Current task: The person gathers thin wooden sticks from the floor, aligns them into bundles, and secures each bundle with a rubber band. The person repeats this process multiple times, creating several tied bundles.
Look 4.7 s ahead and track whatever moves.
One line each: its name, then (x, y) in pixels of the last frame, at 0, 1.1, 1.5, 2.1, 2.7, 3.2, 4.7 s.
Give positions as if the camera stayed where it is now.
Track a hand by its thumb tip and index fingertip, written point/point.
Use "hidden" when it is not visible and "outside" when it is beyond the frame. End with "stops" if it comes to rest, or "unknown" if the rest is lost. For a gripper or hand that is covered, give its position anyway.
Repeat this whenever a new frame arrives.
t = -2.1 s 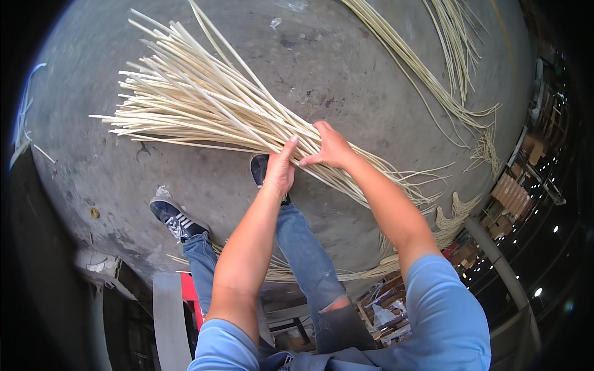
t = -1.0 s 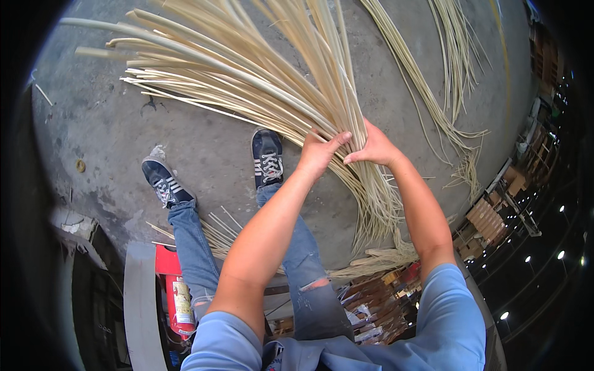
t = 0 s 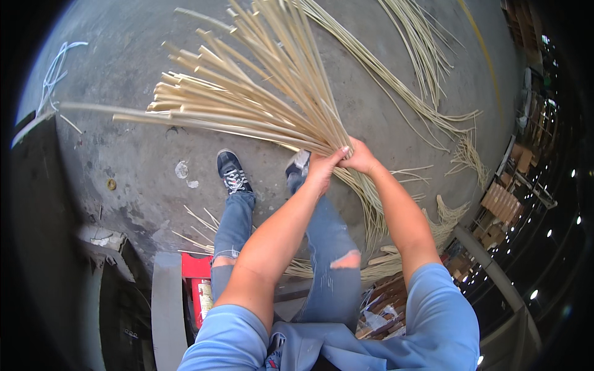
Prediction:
bundle of long thin wooden sticks: (336, 150) (570, 224) hidden hidden (515, 358) (399, 339) (85, 323)
right hand: (332, 164)/(332, 140) (543, 248)/(556, 215) unknown

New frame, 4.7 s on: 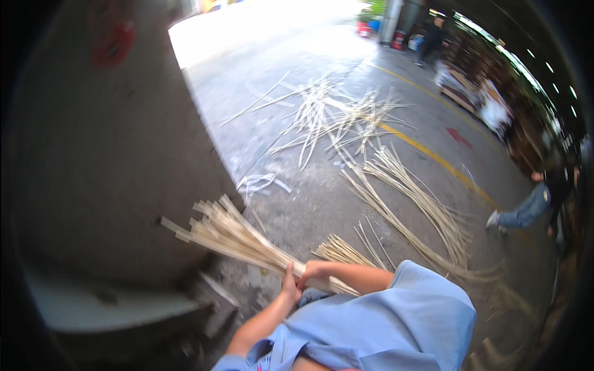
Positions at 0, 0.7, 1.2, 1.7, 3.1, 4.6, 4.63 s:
bundle of long thin wooden sticks: (292, 269) (294, 281) (298, 280) (297, 281) (284, 279) (252, 257) (254, 258)
left hand: (289, 259)/(302, 261) (288, 270)/(306, 277) (298, 273)/(303, 276) (287, 271)/(287, 274) (281, 272)/(285, 274) (237, 249)/(242, 249) (238, 250)/(244, 250)
right hand: (299, 285)/(304, 279) (297, 298)/(305, 294) (302, 291)/(302, 288) (300, 290)/(301, 288) (288, 287)/(290, 288) (242, 253)/(242, 258) (243, 254)/(243, 259)

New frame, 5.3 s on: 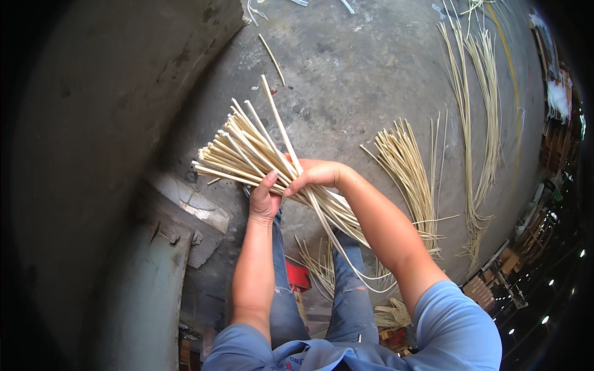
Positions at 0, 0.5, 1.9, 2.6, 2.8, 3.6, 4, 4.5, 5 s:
bundle of long thin wooden sticks: (311, 195) (298, 196) (275, 202) (290, 205) (289, 205) (284, 200) (286, 197) (286, 197) (295, 198)
left hand: (274, 172)/(275, 150) (258, 177)/(263, 144) (214, 188)/(237, 149) (203, 173)/(223, 143) (253, 162)/(224, 155) (237, 177)/(229, 163) (245, 170)/(237, 159) (242, 166)/(233, 161) (255, 164)/(228, 150)
right hand: (286, 198)/(269, 166) (269, 199)/(263, 196) (261, 218)/(254, 205) (258, 205)/(252, 190) (255, 200)/(260, 179) (264, 204)/(258, 173) (264, 175)/(261, 167) (266, 163)/(278, 158) (268, 184)/(268, 162)

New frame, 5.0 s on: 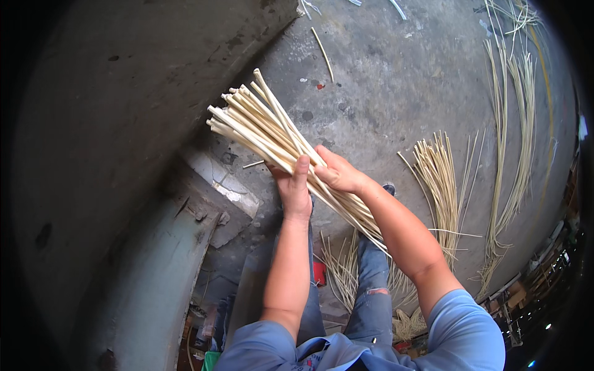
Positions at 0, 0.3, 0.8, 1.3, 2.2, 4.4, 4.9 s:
bundle of long thin wooden sticks: (332, 195) (340, 202) (332, 201) (293, 156) (393, 222) (503, 365) (455, 357)
left hand: (299, 156)/(272, 139) (299, 146)/(283, 134) (301, 152)/(273, 151) (252, 105)/(250, 108) (245, 121)/(252, 53) unknown
right hand: (309, 178)/(309, 157) (307, 200)/(306, 148) (302, 196)/(305, 178) (253, 144)/(262, 131) (285, 202)/(272, 165) unknown

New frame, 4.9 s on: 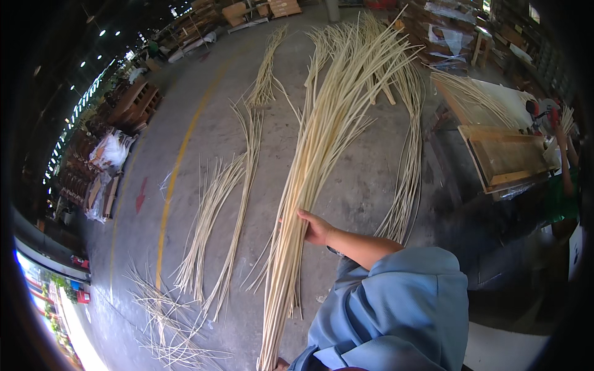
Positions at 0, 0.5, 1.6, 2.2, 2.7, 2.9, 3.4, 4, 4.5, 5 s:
bundle of long thin wooden sticks: (297, 209) (338, 186) (339, 224) (339, 230) (334, 240) (323, 254) (321, 275) (303, 301) (290, 318) (305, 333)
left hand: (246, 362)/(247, 354) (266, 313)/(271, 307) (288, 311)/(293, 309) (287, 310)/(292, 309) (291, 312)/(295, 310) (291, 313)/(295, 312) (306, 314)/(310, 316) (286, 310)/(288, 315) (279, 330)/(283, 333) (294, 344)/(299, 345)
right hand: (298, 208)/(283, 212) (340, 177)/(337, 185) (344, 233)/(356, 234) (349, 235)/(359, 238) (353, 233)/(362, 236) (353, 232)/(362, 232) (335, 232)/(341, 228) (306, 301)/(298, 303) (297, 321)/(291, 318) (311, 335)/(305, 334)

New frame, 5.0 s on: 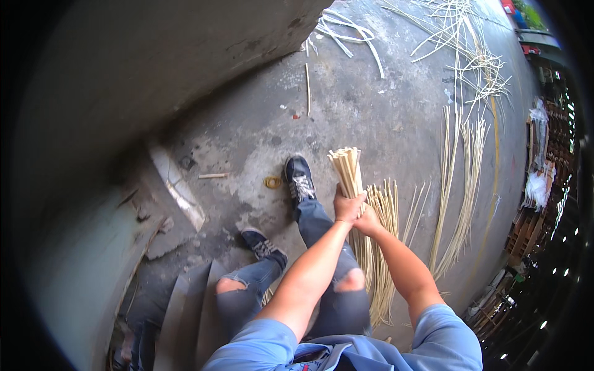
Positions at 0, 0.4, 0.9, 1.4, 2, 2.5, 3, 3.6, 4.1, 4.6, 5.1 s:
bundle of long thin wooden sticks: (357, 227) (329, 188) (299, 144) (319, 200) (324, 200) (320, 194) stops
small bunch of a few thin wooden sticks: hidden hidden hidden hidden hidden (320, 169) (340, 160) (328, 169) (335, 164) (328, 170) (328, 171)
left hand: (365, 191)/(351, 182) (328, 148)/(319, 141) (278, 84)/(273, 86) (307, 155)/(304, 153) (307, 157)/(309, 154) (304, 159)/(304, 153) (306, 160)/(304, 152) (303, 161)/(304, 156) (305, 160)/(304, 153) stops
right hand: (342, 220)/(347, 203) (313, 174)/(318, 163) (269, 117)/(268, 113) (297, 183)/(299, 172) (311, 169)/(314, 166) (316, 167)/(315, 165) (326, 153)/(322, 154) (309, 171)/(314, 170) (324, 149)/(317, 158) (309, 169)/(312, 168) (308, 174)/(314, 170)

